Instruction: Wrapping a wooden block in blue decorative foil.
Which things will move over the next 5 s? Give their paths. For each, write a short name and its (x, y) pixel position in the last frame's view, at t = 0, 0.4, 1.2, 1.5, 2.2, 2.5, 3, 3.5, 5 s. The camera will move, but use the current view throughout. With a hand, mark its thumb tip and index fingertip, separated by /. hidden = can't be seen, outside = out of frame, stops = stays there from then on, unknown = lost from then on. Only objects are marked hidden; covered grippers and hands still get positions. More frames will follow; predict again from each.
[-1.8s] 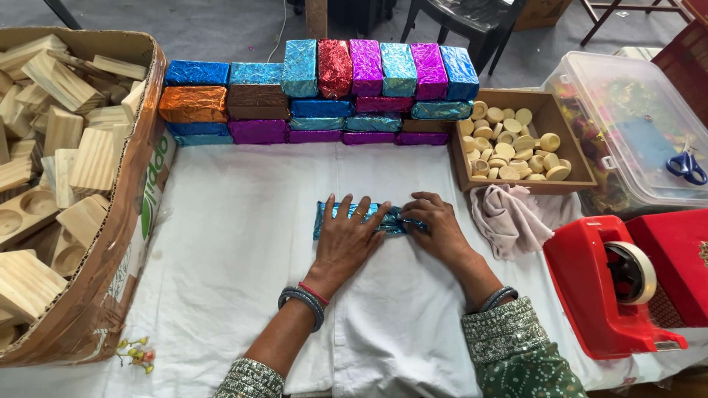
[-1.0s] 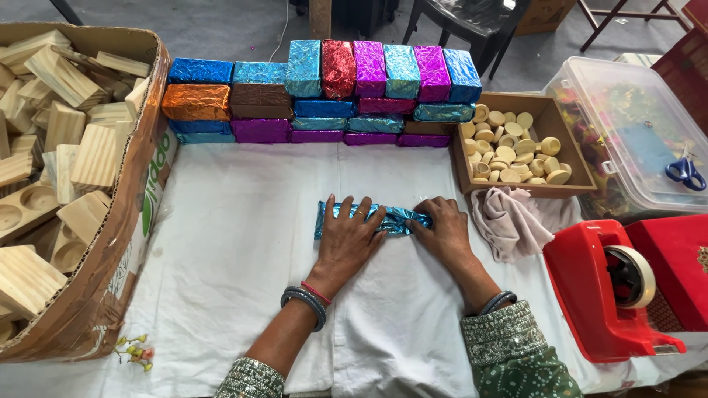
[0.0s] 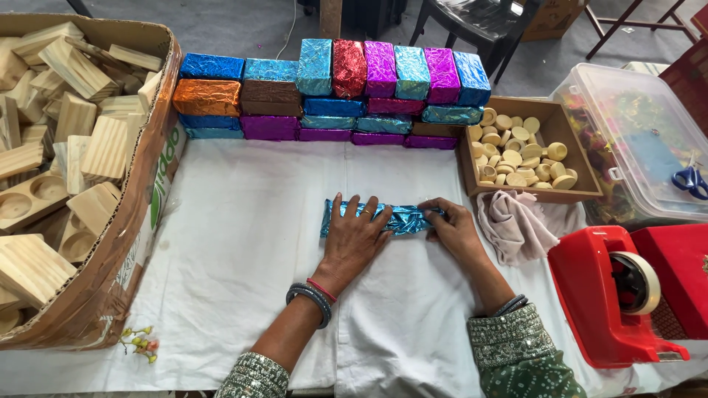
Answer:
wooden block wrapped in blue foil: (382, 219) (381, 219) (368, 216) (362, 216) (362, 220) (358, 217) (357, 220) (359, 218) (354, 223)
left hand: (390, 234)/(389, 208) (389, 234)/(387, 208) (392, 232)/(388, 195) (393, 231)/(385, 183) (361, 196)/(342, 159) (341, 195)/(342, 186) (349, 224)/(350, 216) (350, 212)/(343, 210) (346, 211)/(339, 213)
right hand: (424, 213)/(419, 208) (417, 211)/(425, 203) (399, 198)/(404, 202) (391, 196)/(395, 201) (370, 198)/(372, 205) (369, 198)/(371, 206) (370, 192)/(366, 201) (378, 199)/(366, 196) (356, 217)/(352, 207)

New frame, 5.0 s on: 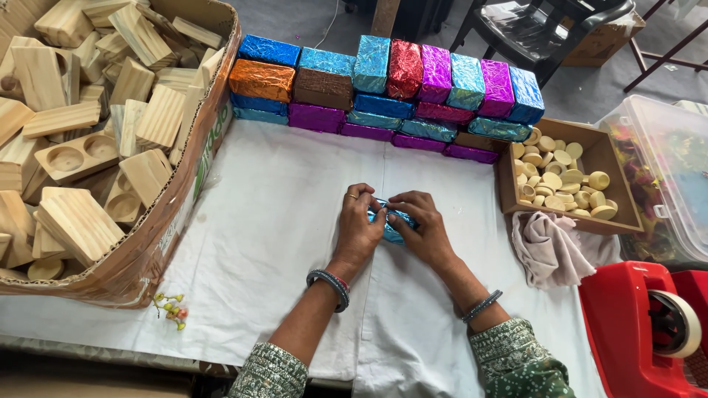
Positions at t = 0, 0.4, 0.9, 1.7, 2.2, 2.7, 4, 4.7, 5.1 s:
piece of clear tape: hidden hidden hidden hidden hidden hidden (685, 384) outside outside
left hand: (384, 209)/(377, 211) (363, 200)/(369, 191) (378, 208)/(376, 192) (383, 224)/(381, 216) (384, 225)/(380, 217) (384, 227)/(380, 215) stops
right hand: (392, 217)/(390, 206) (389, 220)/(387, 206) (388, 219)/(387, 206) (410, 205)/(402, 199) (431, 209)/(428, 200) (575, 334)/(574, 328) (693, 394)/(687, 391) outside outside

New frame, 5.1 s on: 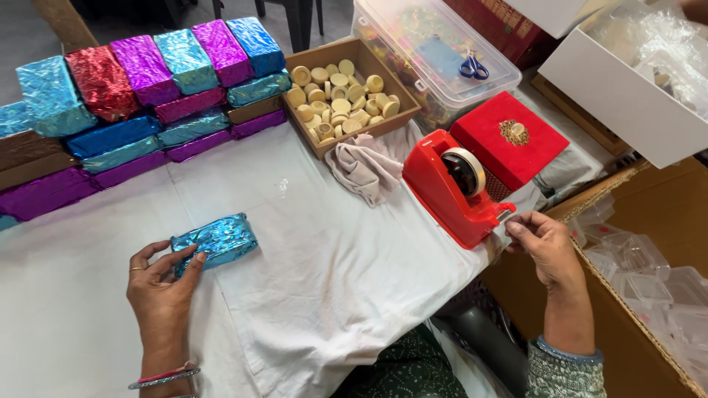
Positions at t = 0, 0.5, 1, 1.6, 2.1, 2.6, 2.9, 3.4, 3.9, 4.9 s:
wooden block wrapped in blue foil: (215, 243) (219, 233) (202, 238) (205, 231) (209, 231) (209, 234) (221, 229) (227, 229) (228, 233) (227, 239)
piece of clear tape: (506, 220) hidden hidden (201, 221) hidden hidden hidden hidden hidden hidden
left hand: (203, 256)/(190, 245) (213, 241)/(201, 233) (198, 244)/(188, 238) (196, 240)/(187, 236) (198, 241)/(188, 236) (193, 234)/(176, 230) (169, 227)/(182, 241) (159, 230)/(164, 223) (230, 261)/(199, 226) (189, 236)/(168, 212)
right hand: (514, 223)/(510, 222) (516, 218)/(519, 217) (209, 221)/(212, 220) (199, 216)/(201, 213) (197, 222)/(197, 191) (241, 191)/(258, 189) (240, 210)/(255, 210) (271, 207)/(265, 200) (264, 242)/(239, 201) (256, 254)/(218, 195)

